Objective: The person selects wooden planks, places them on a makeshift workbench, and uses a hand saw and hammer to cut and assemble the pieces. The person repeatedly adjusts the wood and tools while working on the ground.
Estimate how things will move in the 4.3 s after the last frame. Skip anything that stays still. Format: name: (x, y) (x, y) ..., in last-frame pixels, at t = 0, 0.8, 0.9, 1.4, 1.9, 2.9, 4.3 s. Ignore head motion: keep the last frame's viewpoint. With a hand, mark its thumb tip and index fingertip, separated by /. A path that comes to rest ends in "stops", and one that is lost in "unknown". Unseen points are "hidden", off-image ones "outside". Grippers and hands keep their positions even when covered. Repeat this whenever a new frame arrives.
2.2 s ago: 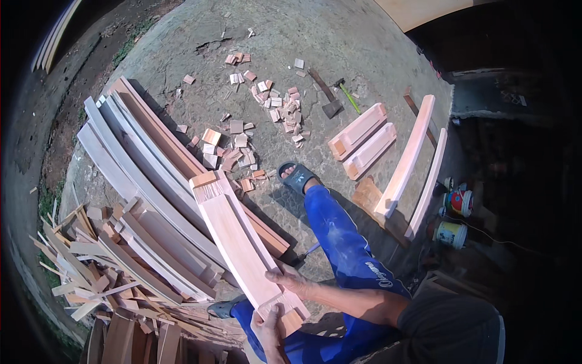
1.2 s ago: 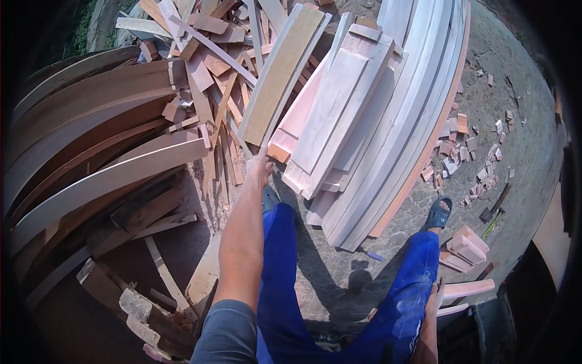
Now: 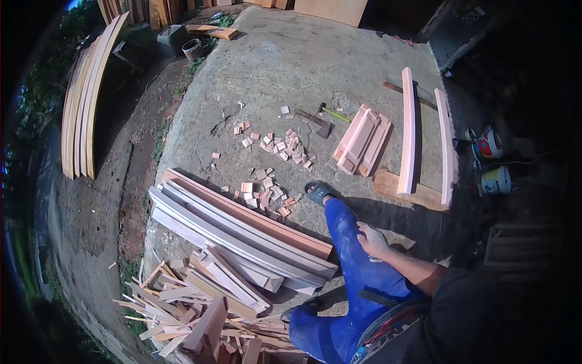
short pink plank with orange tenons: (207, 326) (372, 126) (388, 141) (407, 246) (345, 273) (445, 223) (423, 212)
long curved grooved wooden rail: (447, 146) (447, 146) (447, 146) (447, 146) (447, 146) (447, 146) (444, 174)
left hand: (203, 335)/(180, 335) (365, 126)/(343, 126) (345, 122)/(324, 119) (293, 95)/(283, 99) (420, 128)/(419, 129) (465, 103)/(461, 102) (446, 181)/(444, 181)
right hand: (360, 237)/(359, 224) (404, 115)/(392, 119) (421, 128)/(409, 133) (420, 243)/(415, 251) (350, 256)/(342, 271) (457, 212)/(454, 229) (431, 204)/(432, 216)

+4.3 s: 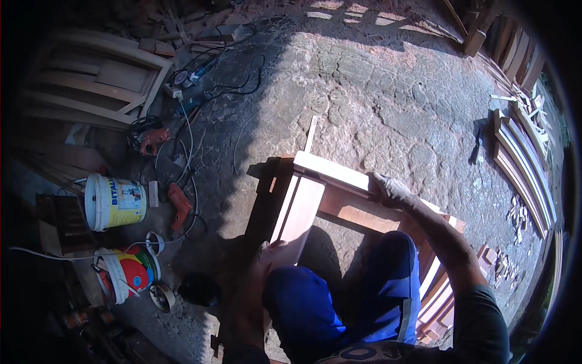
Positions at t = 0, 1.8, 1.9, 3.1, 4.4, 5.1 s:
long curved grooved wooden rail: (280, 255) (285, 273) (283, 272) (278, 260) (291, 264) (291, 271)
left hand: (284, 244)/(282, 242) (297, 278)/(278, 263) (292, 293)/(272, 279) (287, 212)/(276, 204) (316, 190)/(301, 161) (316, 182)/(314, 159)
right hand: (373, 200)/(370, 175) (322, 175)/(329, 164) (315, 177)/(323, 168) (333, 191)/(328, 161) (339, 192)/(332, 169) (338, 191)/(329, 167)

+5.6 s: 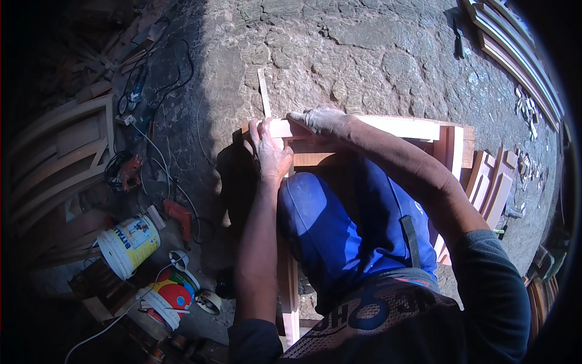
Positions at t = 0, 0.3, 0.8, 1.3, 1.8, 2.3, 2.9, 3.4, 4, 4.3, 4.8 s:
long curved pale wooden rail: (446, 223) (446, 223) (446, 223) (445, 219) (440, 238) (440, 218) (443, 218) (445, 223) (446, 216) stops
left hand: (286, 143)/(272, 120) (286, 142)/(273, 117) (285, 141)/(269, 115) (284, 139)/(265, 114) (290, 138)/(265, 113) (286, 139)/(264, 116) (291, 152)/(272, 130) (290, 150)/(273, 129) (286, 153)/(268, 132) stops
right hand: (317, 141)/(294, 120) (323, 140)/(299, 109) (433, 189)/(464, 170) (435, 190)/(452, 172) (429, 157)/(453, 132) (433, 197)/(454, 182) (439, 193)/(458, 179) (434, 158)/(458, 139) (334, 141)/(306, 112) (336, 139)/(308, 109) (340, 139)/(312, 109)

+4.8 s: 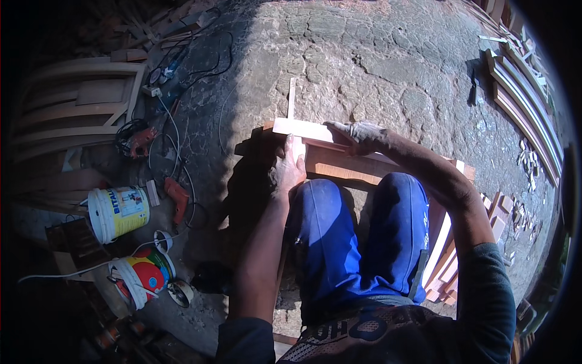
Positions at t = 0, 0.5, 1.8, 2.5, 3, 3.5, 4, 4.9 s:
short pink plank with orange tenons: (359, 145) (354, 144) (351, 149) (349, 151) (348, 149) (349, 147) (345, 150) (345, 150)
long curved grooved wooden rail: (285, 241) (285, 241) (278, 211) (279, 218) (279, 220) stops
left hand: (300, 158)/(287, 133) (299, 160)/(287, 135) (305, 159)/(286, 153) (306, 159)/(283, 144) (308, 153)/(271, 140) (315, 162)/(287, 139) (308, 163)/(276, 142) (308, 164)/(274, 144)
right hand: (349, 155)/(329, 123) (349, 155)/(329, 124) (317, 150)/(287, 122) (316, 150)/(286, 123) (313, 148)/(284, 121) (317, 148)/(290, 121) (313, 152)/(282, 124) (313, 152)/(284, 125)

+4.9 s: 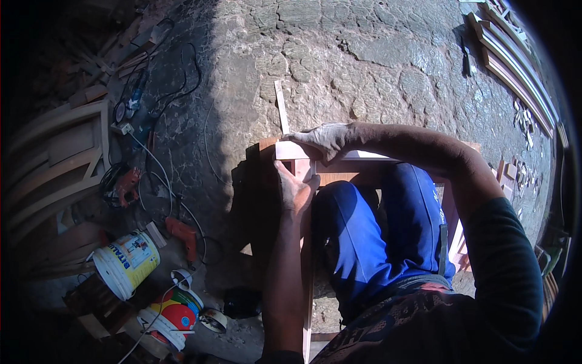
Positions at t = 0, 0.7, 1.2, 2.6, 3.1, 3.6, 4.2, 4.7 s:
long curved grooved wooden rail: (306, 255) (298, 252) (300, 253) (302, 255) (299, 256) (305, 245) (304, 243) (300, 256)
left hand: (318, 177)/(274, 161) (322, 176)/(280, 156) (322, 174)/(282, 156) (324, 171)/(285, 153) (319, 167)/(293, 150) (325, 175)/(286, 156) (327, 178)/(289, 158) (326, 183)/(288, 173)
right hand: (323, 166)/(283, 142) (324, 161)/(284, 136) (321, 162)/(283, 138) (326, 162)/(288, 136) (326, 161)/(291, 135) (330, 160)/(290, 134) (324, 162)/(290, 134) (363, 158)/(352, 122)

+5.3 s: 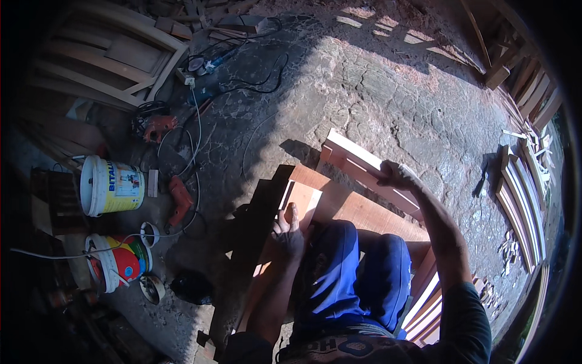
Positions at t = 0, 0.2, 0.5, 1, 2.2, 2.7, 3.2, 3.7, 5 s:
short pink plank with orange tenons: (375, 175) (381, 173) (379, 167) (397, 173) stops
long curved grooved wooden rail: (268, 259) (285, 253) (311, 276) stops
chisel with blue handle: (481, 183) (481, 183) (481, 183) (481, 183) (454, 226) (355, 192) (234, 260) (214, 222) hidden
hatchet with wooden handle: hidden hidden (459, 325) (459, 325) (459, 325) (459, 325) (451, 320) (447, 328) (415, 240)
left hand: (307, 228)/(290, 207) (313, 224)/(297, 207) (288, 218)/(277, 206) (349, 207)/(344, 194) (448, 222)/(440, 223) (321, 162)/(304, 145) (169, 211)/(176, 198) (195, 197)/(184, 199) (251, 230)/(245, 220)
right hand: (375, 188)/(379, 172) (381, 182)/(383, 170) (374, 172)/(379, 157) (425, 210)/(428, 206) (449, 250)/(439, 241) (452, 324)/(456, 327) (445, 325)/(451, 323) (446, 321)/(454, 318) (411, 261)/(418, 240)

